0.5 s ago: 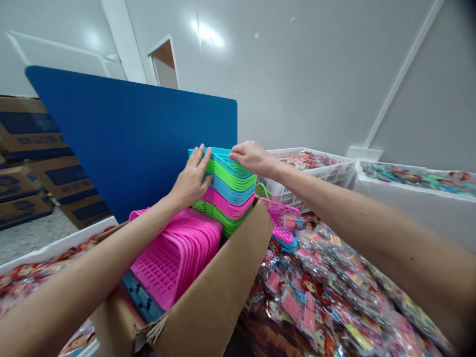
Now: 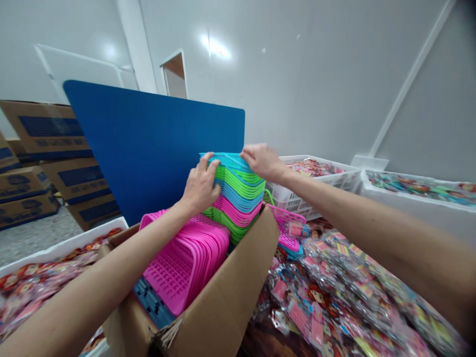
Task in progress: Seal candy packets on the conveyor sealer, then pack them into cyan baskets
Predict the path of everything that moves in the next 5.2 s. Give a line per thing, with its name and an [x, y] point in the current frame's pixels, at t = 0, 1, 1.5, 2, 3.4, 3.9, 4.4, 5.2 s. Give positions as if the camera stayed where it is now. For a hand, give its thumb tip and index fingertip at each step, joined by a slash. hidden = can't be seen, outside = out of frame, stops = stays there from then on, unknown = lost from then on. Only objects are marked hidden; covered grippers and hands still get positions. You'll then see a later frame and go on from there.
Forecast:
cyan plastic basket: hidden [243, 166] [260, 166] [254, 166] hidden hidden outside outside
pile of candy packets: [350, 293] [350, 293] [350, 293] [350, 293] [350, 301] [362, 282] [358, 275] [357, 274]
left hand: [216, 183]/[221, 164] [235, 179]/[231, 161] [258, 170]/[255, 174] [234, 163]/[235, 165] outside outside/[410, 343] [393, 338]/[400, 314] [290, 304]/[286, 287]

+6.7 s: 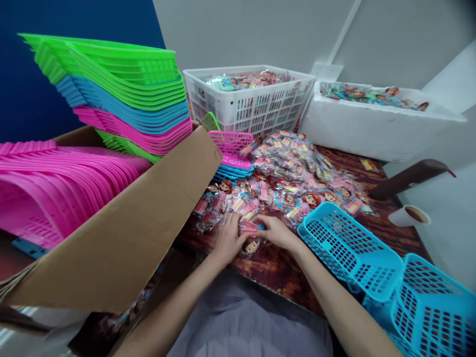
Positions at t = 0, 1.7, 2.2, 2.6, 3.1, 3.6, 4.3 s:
small bunch of candy packets: [251, 236] [238, 247] [239, 251] [241, 260] [246, 252] [244, 259] [237, 261]
left hand: [246, 232]/[243, 219] [238, 234]/[244, 237] [221, 261]/[230, 260] [225, 264]/[234, 263] [232, 260]/[242, 255] [233, 259]/[237, 257] [239, 260]/[221, 230]
right hand: [254, 233]/[251, 226] [239, 234]/[245, 240] [254, 238]/[253, 239] [251, 254]/[250, 257] [260, 236]/[264, 232] [253, 262]/[255, 250] [243, 260]/[238, 243]

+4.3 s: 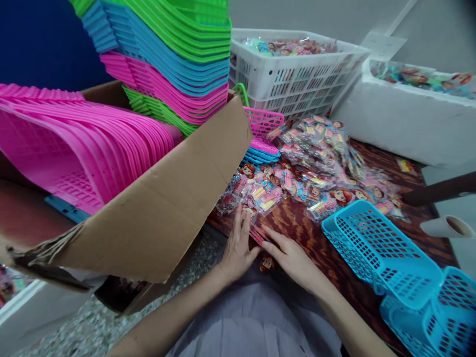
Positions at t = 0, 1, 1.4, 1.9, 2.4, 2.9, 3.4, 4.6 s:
small bunch of candy packets: [261, 245] [265, 247] [272, 246] [269, 242] [267, 237] [266, 235] [265, 243] [282, 249]
left hand: [262, 244]/[249, 213] [253, 243]/[252, 216] [254, 240]/[263, 233] [250, 241]/[259, 237] [256, 238]/[261, 236] [249, 238]/[265, 226] [255, 235]/[262, 232] [260, 246]/[275, 240]
right hand: [266, 244]/[260, 228] [271, 254]/[263, 232] [291, 264]/[281, 236] [275, 199]/[264, 197] [270, 218]/[267, 215] [247, 186]/[238, 182] [267, 229]/[256, 223] [294, 202]/[282, 190]

